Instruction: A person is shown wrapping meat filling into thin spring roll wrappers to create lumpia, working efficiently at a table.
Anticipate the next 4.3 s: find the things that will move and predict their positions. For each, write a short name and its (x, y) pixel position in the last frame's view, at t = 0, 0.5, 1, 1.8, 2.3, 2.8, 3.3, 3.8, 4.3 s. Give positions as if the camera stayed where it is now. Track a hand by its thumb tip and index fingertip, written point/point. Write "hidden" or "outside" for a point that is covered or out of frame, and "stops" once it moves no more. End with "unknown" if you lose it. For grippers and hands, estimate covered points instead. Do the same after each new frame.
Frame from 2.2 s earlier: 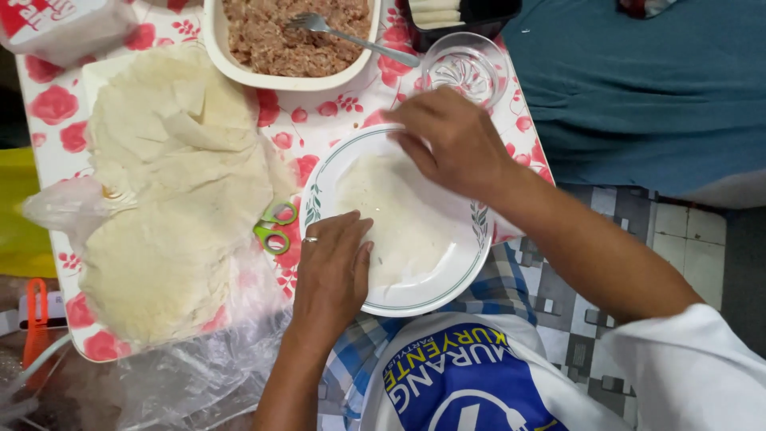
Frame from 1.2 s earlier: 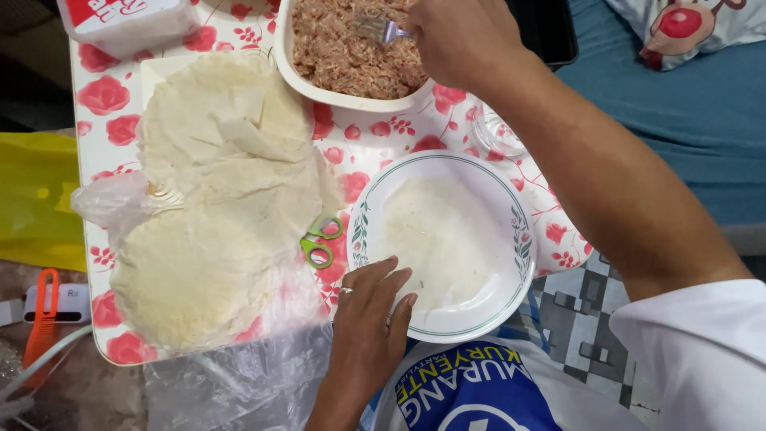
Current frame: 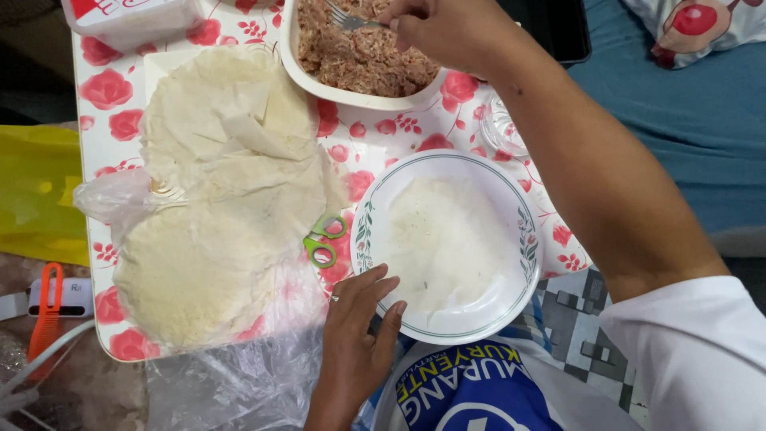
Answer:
metal fork: (366, 23) (440, 135) (516, 252) (511, 264) (516, 265) (516, 272) (548, 253) (542, 253) (512, 114)
left hand: (398, 305)/(396, 282) (368, 297)/(360, 273) (426, 288)/(461, 269) (469, 287)/(466, 255) (476, 275)/(469, 261) (470, 277)/(472, 263) (464, 286)/(467, 268) (447, 286)/(451, 267) (452, 295)/(454, 274)

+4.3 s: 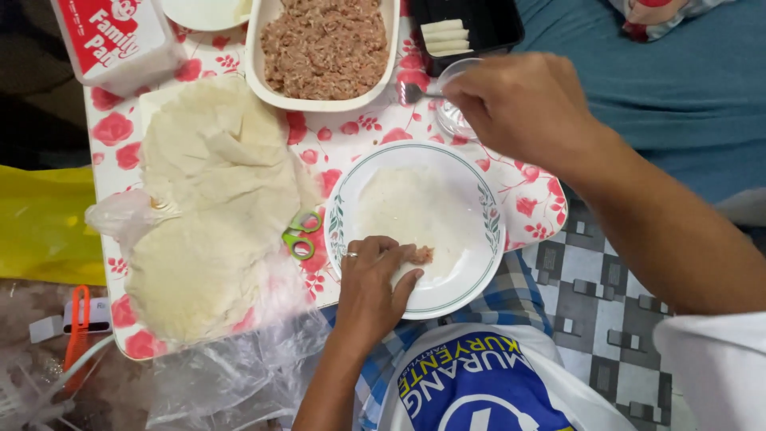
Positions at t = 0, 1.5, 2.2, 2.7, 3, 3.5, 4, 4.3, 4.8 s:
metal fork: (427, 95) (363, 51) (355, 29) (447, 154) (472, 223) (487, 231) (485, 242) (487, 239) (497, 236)
left hand: (416, 271)/(416, 252) (401, 258)/(394, 233) (398, 257)/(391, 231) (365, 234)/(368, 212) (418, 254)/(435, 228) (448, 267)/(447, 248) (453, 248)/(447, 240) (444, 249)/(441, 245) (441, 251)/(442, 238)
right hand: (466, 88)/(461, 108) (407, 43)/(404, 63) (381, 27)/(378, 34) (479, 145)/(469, 142) (511, 218)/(497, 211) (521, 243)/(512, 227) (527, 266)/(516, 247) (534, 261)/(524, 245) (539, 254)/(536, 235)

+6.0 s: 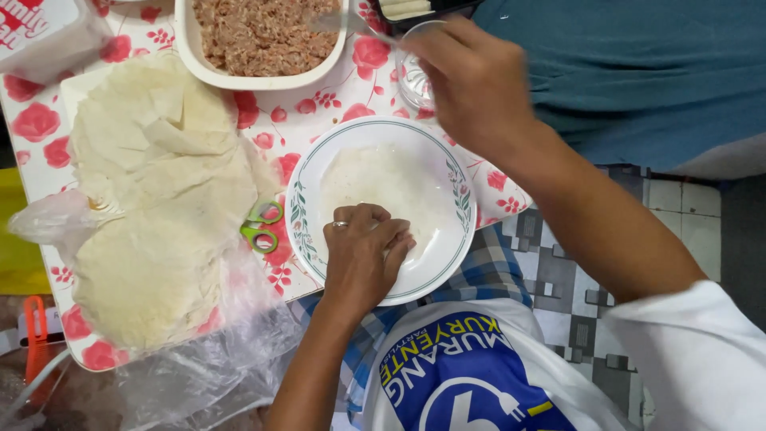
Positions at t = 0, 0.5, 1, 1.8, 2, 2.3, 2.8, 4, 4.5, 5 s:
left hand: (407, 242)/(407, 230) (393, 253)/(393, 224) (399, 257)/(406, 232) (373, 254)/(375, 226) (349, 244)/(359, 223) (373, 249)/(369, 224) (384, 250)/(380, 232) (387, 249)/(381, 230) (386, 245)/(384, 237) (384, 245)/(383, 239)

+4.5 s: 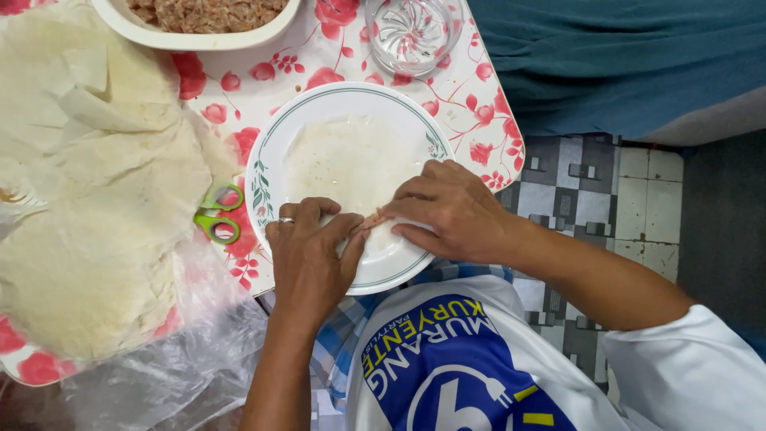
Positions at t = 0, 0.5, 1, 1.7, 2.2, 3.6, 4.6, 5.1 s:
small portion of meat filling: (372, 221) (363, 226) (367, 223) (373, 222) (374, 219) (355, 230) (349, 237) (350, 236)
left hand: (361, 231)/(359, 222) (359, 231)/(357, 224) (357, 234)/(353, 218) (365, 230)/(361, 219) (362, 232)/(359, 216) (354, 236)/(352, 217) (335, 246)/(339, 219) (344, 246)/(341, 221)
right hand: (390, 224)/(386, 211) (371, 227)/(372, 215) (381, 225)/(376, 209) (389, 221)/(385, 211) (423, 197)/(408, 186) (363, 230)/(361, 218) (349, 238)/(347, 232) (353, 236)/(349, 229)

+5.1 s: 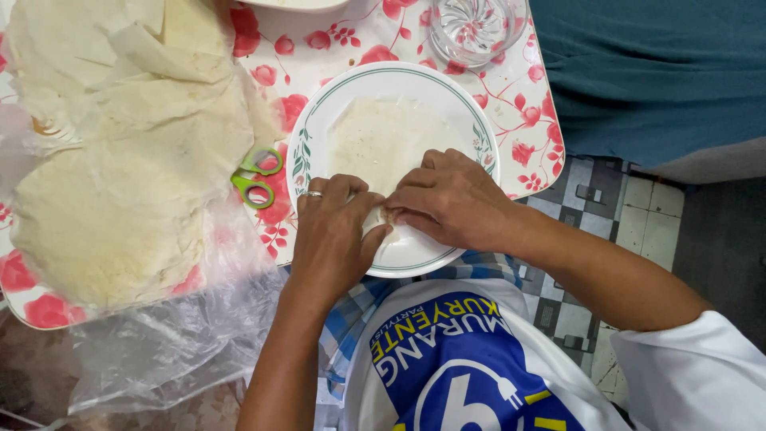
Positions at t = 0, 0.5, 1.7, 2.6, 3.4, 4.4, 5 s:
small portion of meat filling: (390, 215) (393, 214) (398, 211) (404, 207) (415, 204) (411, 202) (397, 210)
left hand: (381, 226)/(381, 200) (389, 224)/(385, 200) (391, 214)/(388, 208) (395, 210)/(393, 205) (395, 214)/(391, 209) (395, 212)/(390, 205) (388, 207)/(390, 195)
right hand: (395, 215)/(392, 208) (393, 211)/(394, 208) (404, 206)/(399, 206) (411, 201)/(404, 205) (419, 173)/(412, 171) (356, 4)/outside (418, 212)/(409, 204)

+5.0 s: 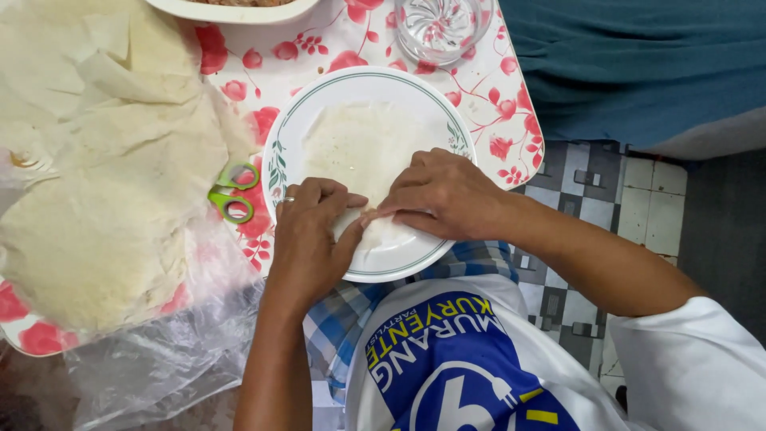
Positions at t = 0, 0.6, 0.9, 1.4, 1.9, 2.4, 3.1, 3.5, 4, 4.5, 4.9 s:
left hand: (360, 214)/(362, 202) (346, 223)/(351, 204) (346, 229)/(350, 200) (346, 229)/(349, 209) (369, 233)/(366, 212) (373, 225)/(370, 216) (359, 238)/(357, 210) (355, 226)/(356, 214) (348, 216)/(354, 211) (360, 208)/(354, 212) (359, 218)/(354, 212)
right hand: (391, 216)/(382, 210) (376, 221)/(371, 214) (371, 225)/(367, 215) (372, 222)/(367, 216) (387, 218)/(377, 204) (384, 215)/(380, 211) (389, 224)/(376, 202) (379, 218)/(372, 213) stops

